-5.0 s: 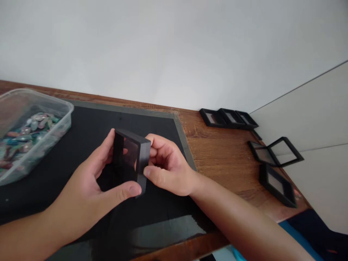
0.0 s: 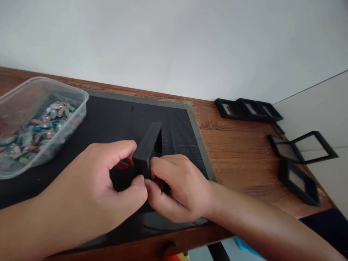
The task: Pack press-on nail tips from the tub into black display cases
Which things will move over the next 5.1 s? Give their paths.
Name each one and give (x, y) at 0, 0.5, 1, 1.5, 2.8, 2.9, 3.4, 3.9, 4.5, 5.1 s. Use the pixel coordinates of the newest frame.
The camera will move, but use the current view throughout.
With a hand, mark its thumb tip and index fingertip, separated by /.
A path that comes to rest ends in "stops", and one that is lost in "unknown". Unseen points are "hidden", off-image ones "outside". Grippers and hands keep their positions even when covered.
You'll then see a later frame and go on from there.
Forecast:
black hinged display case: (148, 150) (147, 148) (157, 141) (149, 141) (146, 160) (147, 158) (138, 152) (143, 146) (136, 138) (136, 146)
left hand: (137, 170)/(124, 181) (136, 166)/(124, 175) (149, 167)/(148, 162) (125, 147)/(139, 129) (155, 174)/(143, 197) (151, 177)/(139, 198) (149, 178)/(141, 187) (139, 152)/(139, 174) (138, 140)/(136, 153) (137, 151)/(140, 156)
right hand: (146, 182)/(159, 190) (142, 179)/(159, 188) (149, 170)/(165, 177) (146, 175)/(158, 184) (155, 192)/(170, 191) (154, 193)/(166, 183) (150, 183)/(142, 169) (150, 174)/(164, 166) (170, 151)/(168, 157) (167, 165)/(176, 176)

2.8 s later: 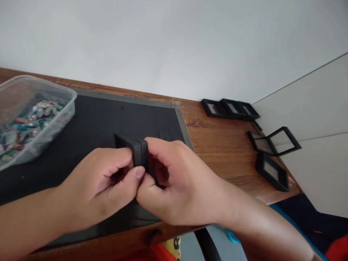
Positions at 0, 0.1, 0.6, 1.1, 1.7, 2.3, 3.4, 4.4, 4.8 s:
black hinged display case: (132, 151) (133, 150) (126, 146) (130, 139) (123, 132) (123, 139) (121, 172) (121, 169) (128, 154)
left hand: (141, 163)/(131, 186) (137, 166)/(126, 187) (136, 168)/(130, 178) (126, 145)/(127, 165) (126, 134)/(124, 145) (125, 143)/(127, 148) (124, 150)/(112, 176) (130, 148)/(115, 170) (127, 156)/(117, 163)
right hand: (140, 179)/(152, 176) (140, 180)/(150, 169) (137, 173)/(130, 162) (135, 162)/(149, 156) (154, 143)/(151, 146) (152, 154)/(157, 161) (122, 198)/(122, 166) (125, 177)/(127, 159) (123, 207)/(135, 113)

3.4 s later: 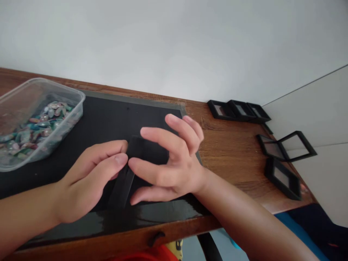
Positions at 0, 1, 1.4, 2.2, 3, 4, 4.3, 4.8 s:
black hinged display case: (126, 174) (127, 172) (134, 158) (138, 161) (135, 157) (130, 150) (131, 144) (136, 135)
left hand: (130, 153)/(118, 178) (135, 151)/(120, 171) (132, 159)/(122, 165) (137, 179)/(135, 178) (135, 177)/(124, 179) (140, 177)/(137, 189) (141, 168)/(135, 179) (125, 154)/(126, 155)
right hand: (126, 199)/(127, 169) (130, 180)/(132, 162) (127, 208)/(140, 115) (122, 213)/(130, 123) (139, 185)/(130, 128) (140, 183)/(126, 158) (145, 168)/(132, 139) (169, 136)/(158, 109)

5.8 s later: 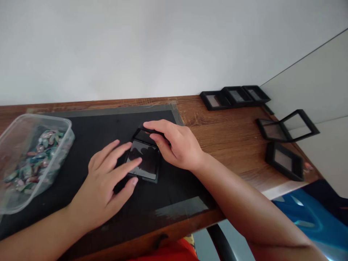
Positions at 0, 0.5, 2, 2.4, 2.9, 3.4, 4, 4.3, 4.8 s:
silver jeweled nail tip: hidden hidden (30, 140) (51, 146) (80, 155) (119, 166) (124, 168) (129, 167) (133, 180)
gray glossy nail tip: hidden hidden hidden hidden hidden hidden hidden (120, 164) (119, 152)
left hand: (130, 176)/(139, 160) (137, 187)/(147, 167) (52, 137)/(44, 137) unknown
right hand: (152, 134)/(139, 126) (151, 122)/(148, 122) (180, 119)/(156, 117) (181, 121)/(156, 118) (178, 123)/(157, 119) (145, 159)/(142, 153) (128, 169)/(124, 164) (129, 166)/(129, 163) (135, 184)/(131, 182)

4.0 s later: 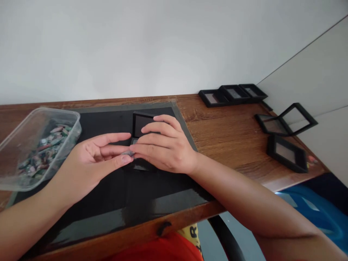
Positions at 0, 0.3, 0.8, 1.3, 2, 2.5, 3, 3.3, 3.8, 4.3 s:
silver jeweled nail tip: (129, 153) (134, 153) (137, 166) (141, 156) (139, 156) (139, 156) (140, 158) (142, 149) stops
gray glossy nail tip: hidden (125, 149) (124, 143) (129, 144) (123, 161) stops
left hand: (135, 154)/(131, 137) (132, 150)/(127, 133) (125, 140)/(117, 129) (127, 141)/(119, 132) (124, 142)/(117, 135) (121, 145)/(116, 135) (120, 146)/(120, 143) (119, 147)/(121, 147) (117, 147)/(119, 136) (125, 163)/(129, 149)
right hand: (133, 153)/(130, 148) (134, 150)/(134, 148) (140, 170)/(136, 168) (145, 148)/(138, 150) (139, 148)/(133, 147) (139, 147)/(134, 146) (143, 158)/(139, 158) (140, 151)/(154, 158) (147, 151)/(139, 143) (145, 150)/(141, 144)

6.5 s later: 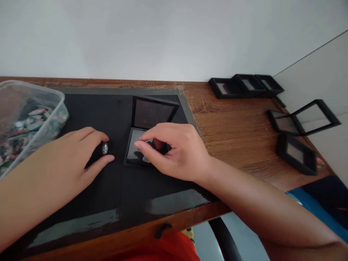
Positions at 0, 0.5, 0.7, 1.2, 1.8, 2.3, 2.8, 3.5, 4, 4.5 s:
gray glossy nail tip: (105, 149) (118, 143) (124, 153) (132, 173) (152, 141) (151, 142) (150, 137) (132, 149) (128, 149) (134, 147)
left hand: (112, 153)/(109, 143) (116, 143)/(113, 144) (126, 152)/(129, 152) (134, 171)/(127, 180) (140, 169)/(149, 162) (134, 164)/(144, 167) (132, 153)/(135, 155) (136, 148)/(126, 146) (133, 149)/(130, 143) (134, 148)/(129, 144)
right hand: (135, 140)/(140, 145) (136, 150)/(131, 142) (134, 161)/(123, 152) (129, 186)/(119, 161) (151, 145)/(148, 137) (150, 149)/(147, 132) (149, 142)/(148, 130) (133, 147)/(131, 150) (134, 151)/(124, 151) (135, 147)/(128, 149)

